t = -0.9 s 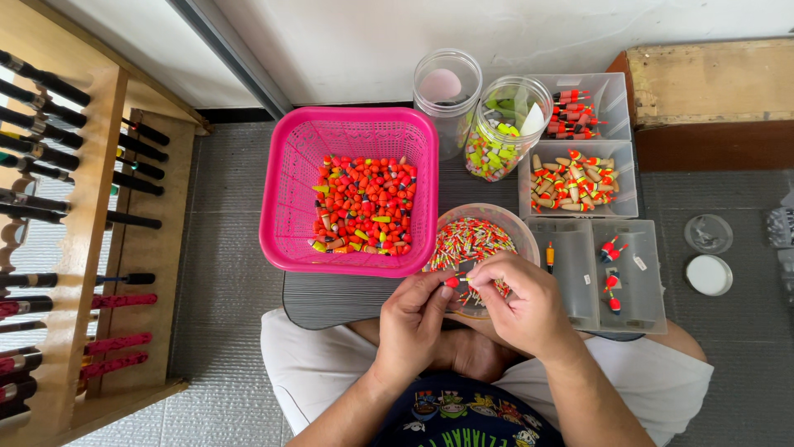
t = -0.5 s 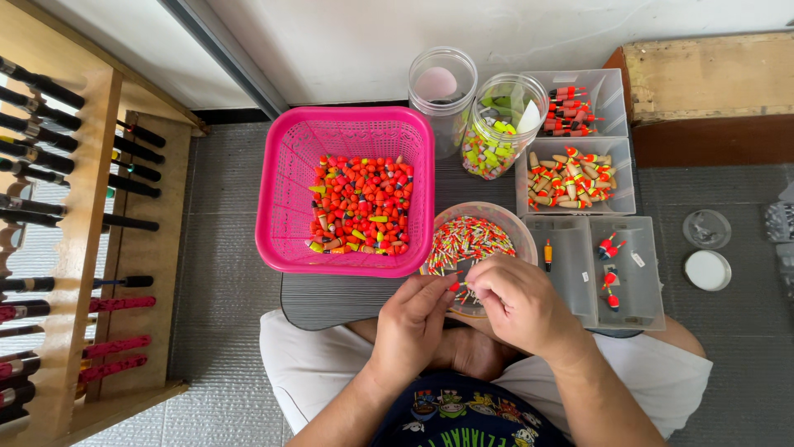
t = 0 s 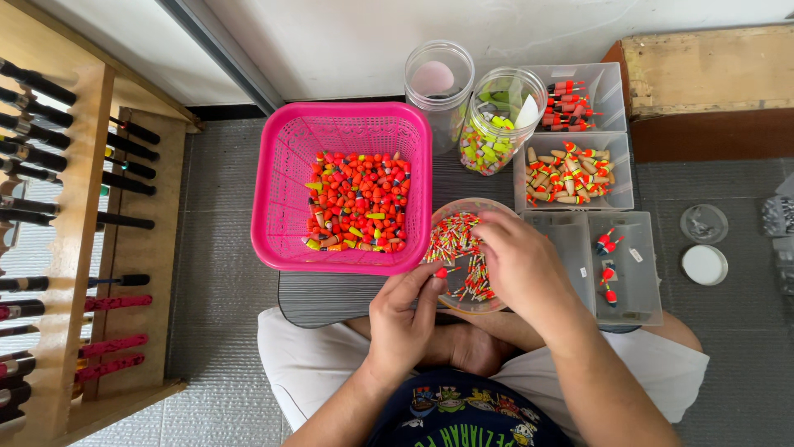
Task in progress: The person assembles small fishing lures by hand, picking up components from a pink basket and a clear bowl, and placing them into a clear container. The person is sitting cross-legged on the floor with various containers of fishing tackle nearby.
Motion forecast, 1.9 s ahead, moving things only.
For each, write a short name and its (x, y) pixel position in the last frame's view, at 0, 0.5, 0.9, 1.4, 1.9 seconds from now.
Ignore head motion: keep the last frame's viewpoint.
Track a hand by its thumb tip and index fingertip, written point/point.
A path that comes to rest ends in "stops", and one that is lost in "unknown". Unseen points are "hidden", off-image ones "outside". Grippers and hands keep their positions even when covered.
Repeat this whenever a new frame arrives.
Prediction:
right hand: (488, 244)/(475, 232) (482, 284)/(474, 283) (474, 264)/(463, 258) (462, 270)/(453, 253) (459, 271)/(456, 265)

